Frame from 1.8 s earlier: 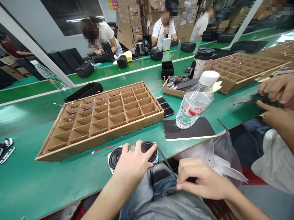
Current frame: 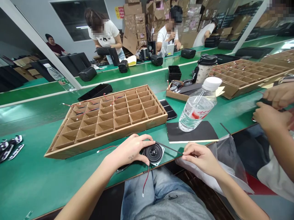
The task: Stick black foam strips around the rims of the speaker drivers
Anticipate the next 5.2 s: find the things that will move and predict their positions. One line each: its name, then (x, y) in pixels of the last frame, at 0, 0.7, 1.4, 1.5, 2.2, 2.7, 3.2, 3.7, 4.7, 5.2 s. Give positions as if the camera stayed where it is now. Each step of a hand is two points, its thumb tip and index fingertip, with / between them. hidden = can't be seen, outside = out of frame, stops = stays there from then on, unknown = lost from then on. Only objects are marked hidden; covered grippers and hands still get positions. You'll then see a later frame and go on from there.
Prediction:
black foam strip: (169, 148) (167, 144) (168, 148) (167, 149) (167, 154) (166, 152) (164, 145) (162, 144) (159, 139) (161, 143)
left hand: (152, 166)/(156, 145) (156, 167)/(156, 145) (157, 169)/(155, 144) (157, 169)/(156, 144) (159, 167)/(159, 145) (158, 166)/(162, 148) (159, 159)/(149, 135) (156, 168)/(156, 145) (160, 168)/(155, 145) (160, 166)/(155, 145)
right hand: (181, 156)/(185, 158) (180, 148)/(183, 151) (177, 154)/(181, 157) (177, 156)/(180, 159) (174, 162)/(176, 164) (174, 179)/(168, 153) (170, 146)/(167, 143) (168, 144)/(166, 143) (163, 138)/(163, 138) (168, 141)/(167, 143)

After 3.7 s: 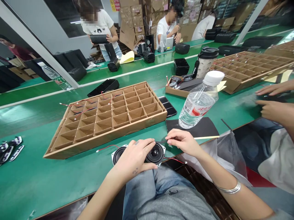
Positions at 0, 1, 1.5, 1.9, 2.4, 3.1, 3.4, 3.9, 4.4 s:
black speaker driver with red wire: (155, 153) (156, 153) (156, 153) (156, 154) (157, 153) (156, 153) (157, 154) (156, 154) (145, 141)
black foam strip: (161, 142) (158, 137) (160, 141) (162, 144) (163, 146) (162, 150) hidden hidden hidden
left hand: (156, 166)/(156, 143) (160, 166)/(155, 144) (160, 164)/(154, 143) (160, 163)/(155, 143) (160, 161)/(157, 143) (162, 160)/(160, 145) (162, 162)/(153, 144) (158, 164)/(153, 141) (148, 150)/(148, 135)
right hand: (168, 142)/(166, 141) (163, 136)/(162, 136) (167, 139)/(167, 141) (167, 145)/(167, 146) (166, 148)/(165, 150) (164, 149)/(165, 153) (174, 157)/(162, 153) (169, 138)/(170, 136) (176, 136)/(170, 139)

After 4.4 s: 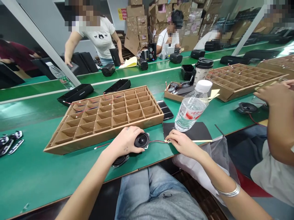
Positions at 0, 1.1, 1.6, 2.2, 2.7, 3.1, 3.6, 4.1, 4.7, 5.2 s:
black speaker driver with red wire: (120, 160) (120, 158) (115, 173) (116, 173) (117, 173) (116, 173) (116, 173) (115, 173) (117, 172) (118, 171)
black foam strip: hidden hidden hidden (122, 170) (125, 165) (128, 164) (139, 157) (131, 153) (141, 161) (142, 177)
left hand: (143, 149)/(145, 135) (121, 166)/(115, 148) (114, 190)/(109, 161) (115, 193)/(110, 162) (112, 195)/(107, 160) (112, 193)/(108, 161) (113, 192)/(107, 161) (111, 186)/(109, 164) (115, 181)/(114, 163) (117, 179)/(119, 161)

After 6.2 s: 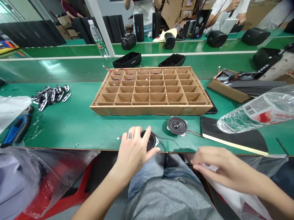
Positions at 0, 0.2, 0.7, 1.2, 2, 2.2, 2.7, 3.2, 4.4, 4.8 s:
black foam strip: (172, 142) (172, 136) (167, 130) (172, 137) (166, 154) (165, 156) (166, 130) (164, 131) (166, 141) (164, 145)
left hand: (155, 149)/(150, 128) (146, 156)/(153, 132) (151, 152)/(148, 132) (151, 150)/(150, 131) (153, 150)/(156, 133) (154, 150)/(156, 132) (143, 148)/(152, 126) (148, 154)/(149, 132) (152, 155)/(155, 133) (154, 155)/(157, 134)
right hand: (196, 165)/(194, 170) (201, 140)/(197, 140) (194, 127)/(193, 129) (196, 146)/(195, 148) (180, 172)/(180, 178) (175, 171)/(175, 175) (185, 136)/(183, 138) (182, 133)/(180, 135) (178, 147)/(178, 151) (173, 153)/(173, 157)

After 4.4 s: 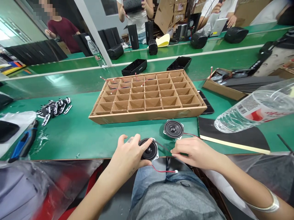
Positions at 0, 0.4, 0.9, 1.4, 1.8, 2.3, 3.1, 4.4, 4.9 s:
black speaker driver with red wire: (149, 150) (150, 150) (149, 149) (147, 149) (146, 149) (147, 151) (148, 153) (147, 153) (142, 155)
black foam strip: (163, 146) (161, 151) (161, 141) (158, 140) (155, 140) (154, 142) (154, 146) hidden hidden
left hand: (149, 161)/(152, 139) (152, 161)/(153, 140) (157, 162)/(151, 135) (145, 163)/(151, 140) (147, 164)/(150, 141) (147, 162)/(149, 141) (151, 162)/(151, 143) (150, 165)/(150, 145) (138, 168)/(145, 142)
right hand: (174, 152)/(175, 156) (169, 159)/(170, 162) (169, 148)/(168, 145) (167, 142)/(164, 140) (163, 142)/(162, 144) (162, 144)/(160, 147) (159, 150)/(156, 150) (170, 139)/(171, 122) (172, 141)/(170, 115)

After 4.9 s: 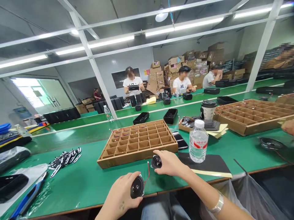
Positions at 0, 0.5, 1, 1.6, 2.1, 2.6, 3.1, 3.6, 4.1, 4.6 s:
black speaker driver with red wire: (157, 161) (145, 113) (148, 120) (153, 121) (153, 121) (153, 121) hidden hidden hidden hidden
black speaker driver with red wire: (137, 186) (121, 117) (128, 126) (129, 125) (129, 125) (129, 125) hidden hidden hidden hidden
black speaker driver with red wire: hidden (134, 131) (134, 131) (130, 132) (133, 129) (125, 156) (134, 176) (137, 171) stops
black speaker driver with red wire: hidden (142, 129) (142, 129) (142, 130) (143, 130) (142, 129) (158, 150) (162, 166) stops
left hand: (133, 195)/(139, 173) (124, 118)/(121, 112) (129, 124)/(128, 122) (134, 128)/(132, 128) (132, 125)/(130, 125) (125, 142)/(124, 148) (130, 162)/(132, 165) (135, 159)/(136, 162) (137, 166)/(136, 160) (136, 166)/(133, 158)
right hand: (156, 170)/(153, 151) (145, 114)/(148, 112) (147, 120)/(149, 119) (140, 129)/(140, 127) (140, 129)/(141, 128) (139, 125)/(141, 124) (150, 133)/(151, 137) (165, 155)/(162, 152) (184, 164)/(183, 162) (185, 163)/(183, 163)

